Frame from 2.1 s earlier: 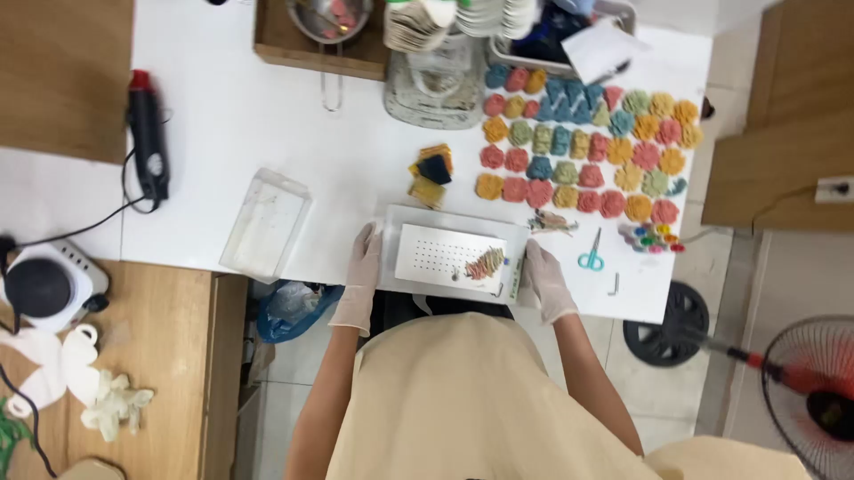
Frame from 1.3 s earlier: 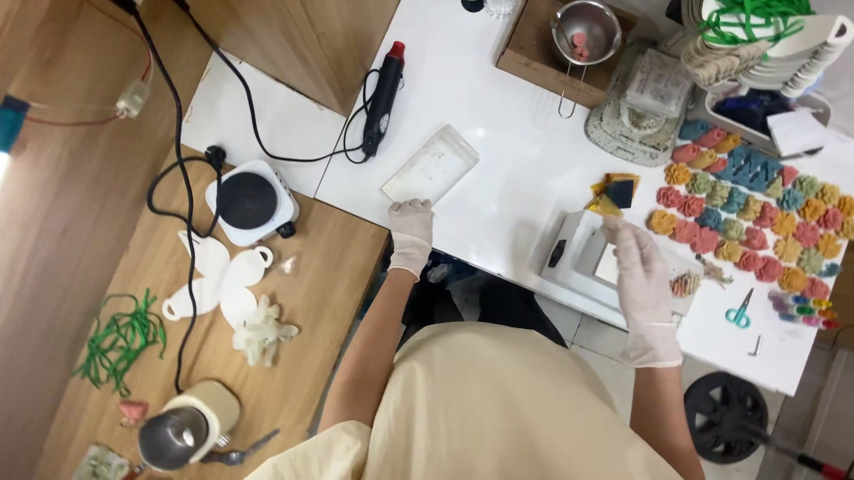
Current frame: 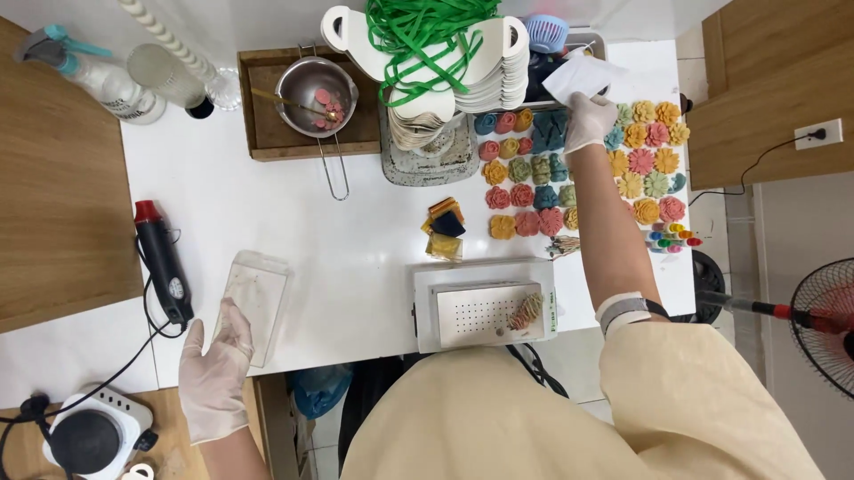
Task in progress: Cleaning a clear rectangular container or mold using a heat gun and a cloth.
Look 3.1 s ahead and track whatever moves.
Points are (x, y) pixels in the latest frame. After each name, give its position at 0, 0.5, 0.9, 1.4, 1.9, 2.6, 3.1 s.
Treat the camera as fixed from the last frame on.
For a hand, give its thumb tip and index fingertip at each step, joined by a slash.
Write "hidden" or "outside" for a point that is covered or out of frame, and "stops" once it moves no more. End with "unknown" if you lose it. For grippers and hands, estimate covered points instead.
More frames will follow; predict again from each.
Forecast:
black heat gun with red nozzle: (161, 263) (161, 263) (174, 269) (81, 409) outside outside outside
white wiping cloth: (582, 77) (622, 193) (479, 474) outside outside outside outside
left hand: (198, 321)/(228, 303) (168, 314)/(197, 297) (207, 293)/(217, 280) (90, 412)/(134, 391) outside outside outside/(51, 475)
right hand: (575, 90)/(582, 90) (668, 164)/(674, 152) (614, 352)/(626, 305) (382, 428)/(390, 377) outside/(201, 454) (253, 422)/(265, 414) (206, 453)/(203, 436)

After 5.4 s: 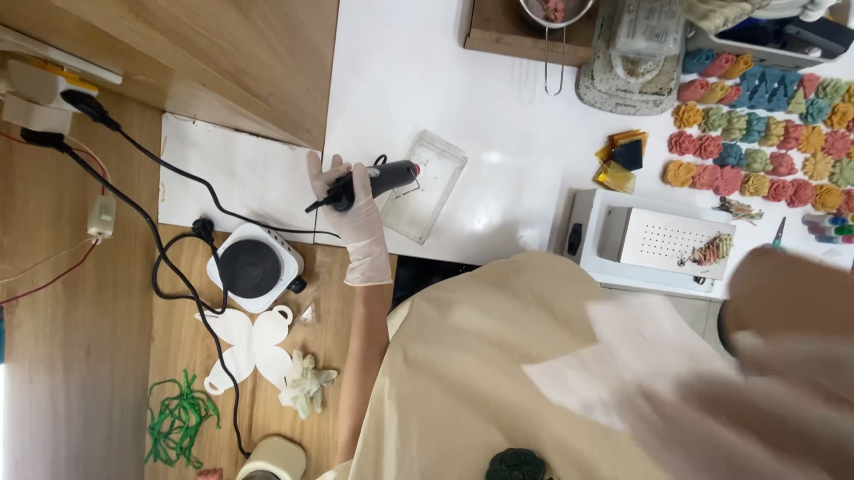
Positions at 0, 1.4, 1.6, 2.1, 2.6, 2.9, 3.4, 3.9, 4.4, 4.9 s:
black heat gun with red nozzle: (375, 183) (393, 190) (393, 189) (398, 183) (400, 182) (400, 183) (401, 184) (399, 184) (397, 181) (408, 176)
white wiping cloth: (617, 360) (454, 221) (451, 223) (451, 223) (452, 223) (448, 229) (482, 220) stops
clear rectangular container: (424, 187) (424, 187) (424, 187) (424, 187) (433, 188) (436, 189) (443, 188) stops
left hand: (363, 172)/(346, 172) (379, 182)/(367, 179) (379, 183)/(365, 180) (383, 178)/(371, 174) (383, 178)/(373, 176) (384, 178)/(374, 176) (384, 178)/(374, 178) (380, 179)/(372, 178) (376, 177)/(369, 175) (387, 171)/(380, 170)
right hand: (709, 317)/(702, 289) (446, 203)/(457, 203) (444, 208)/(456, 203) (443, 208)/(453, 208) (444, 208)/(453, 206) (440, 213)/(445, 218) (479, 203)/(485, 210) (484, 198)/(495, 196) stops

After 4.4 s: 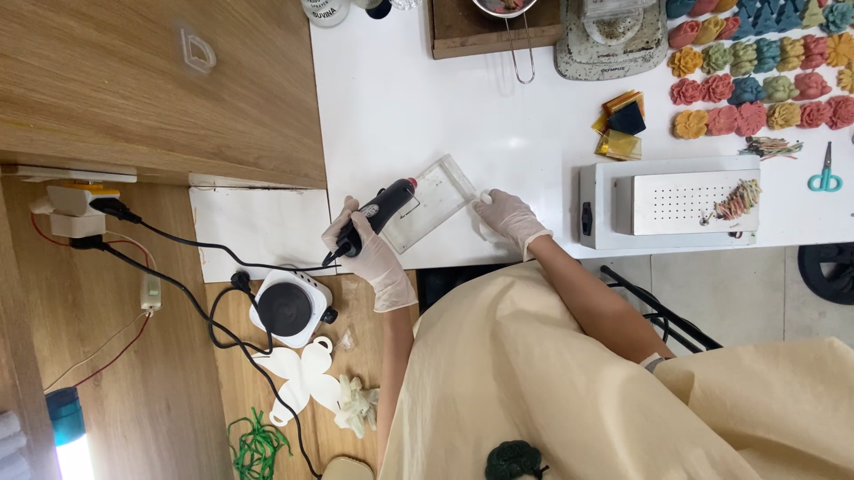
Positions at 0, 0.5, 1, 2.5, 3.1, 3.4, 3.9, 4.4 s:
black heat gun with red nozzle: (378, 213) (385, 207) (390, 203) (396, 203) (399, 206) (397, 208) (377, 212) (384, 210)
left hand: (357, 214)/(349, 215) (364, 207)/(357, 208) (371, 201)/(363, 203) (383, 197)/(370, 197) (387, 199)/(375, 199) (382, 203)/(371, 203) (357, 213)/(349, 213) (364, 210)/(357, 213)

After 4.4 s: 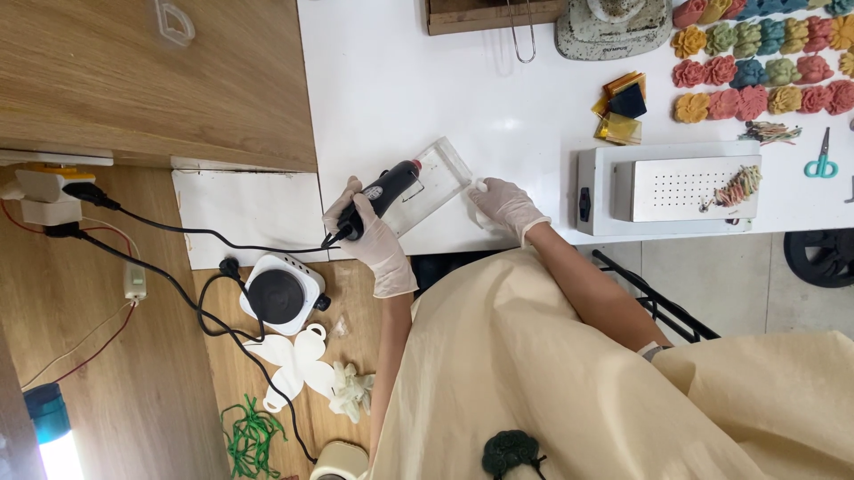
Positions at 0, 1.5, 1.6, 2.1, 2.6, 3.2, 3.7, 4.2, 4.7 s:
black heat gun with red nozzle: (380, 196) (378, 209) (379, 210) (383, 208) (382, 206) (379, 202) (380, 199) (379, 202) (403, 203)
left hand: (360, 196)/(352, 199) (359, 199)/(349, 201) (359, 199)/(349, 200) (360, 199)/(353, 200) (360, 198)/(352, 200) (357, 196)/(349, 199) (359, 194)/(351, 197) (358, 196)/(350, 199) (386, 195)/(375, 193)

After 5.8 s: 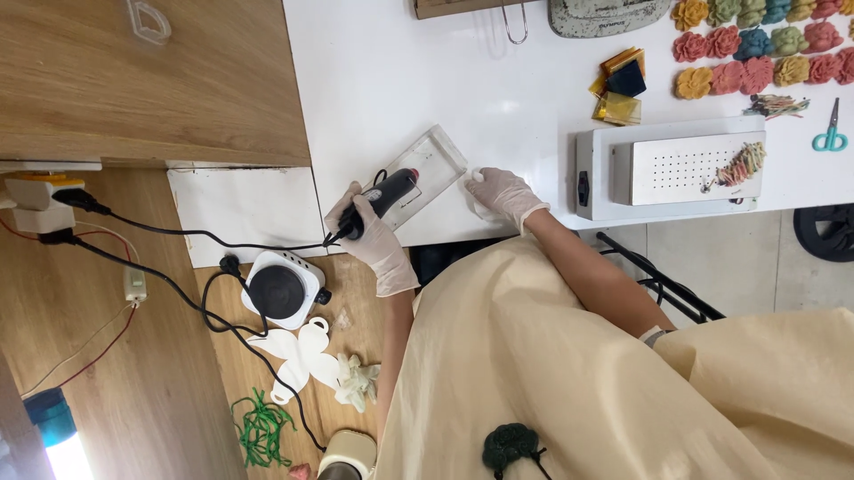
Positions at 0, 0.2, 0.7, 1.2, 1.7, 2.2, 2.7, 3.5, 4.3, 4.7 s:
black heat gun with red nozzle: (380, 200) (366, 211) (363, 213) (368, 214) (407, 224) (425, 210) (441, 193) (452, 200) (438, 210) (443, 203)
white wiping cloth: (476, 196) (475, 197) (480, 200) (479, 203) (452, 249) (453, 247) (466, 239) (481, 240) (468, 246) (469, 244)
left hand: (360, 198)/(351, 199) (346, 213)/(336, 213) (340, 219)/(333, 221) (347, 218)/(340, 221) (427, 230)/(416, 225) (379, 259)/(349, 226) (370, 268)/(327, 263) (418, 328)/(408, 304) (419, 211)/(426, 216) (430, 203)/(448, 203)
right hand: (467, 182)/(482, 173) (464, 185)/(479, 174) (468, 187)/(481, 179) (469, 190)/(480, 178) (416, 206)/(422, 220) (421, 199)/(420, 214) (435, 185)/(443, 205) (447, 198)/(451, 213) (432, 212)/(436, 219) (435, 206)/(434, 214)

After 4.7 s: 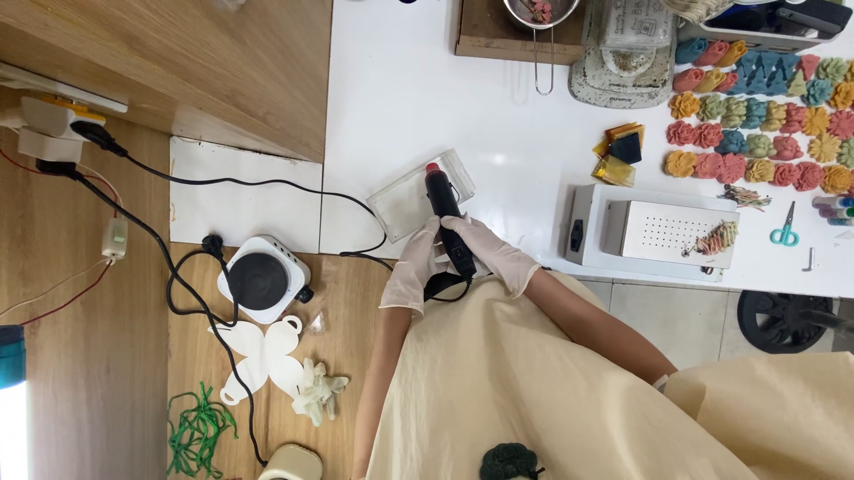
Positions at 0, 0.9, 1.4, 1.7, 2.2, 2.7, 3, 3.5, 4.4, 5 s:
white wiping cloth: (467, 261) (473, 261) (474, 263) (473, 262) (475, 263) (477, 264) (487, 260) (487, 260) (479, 263) (481, 263)

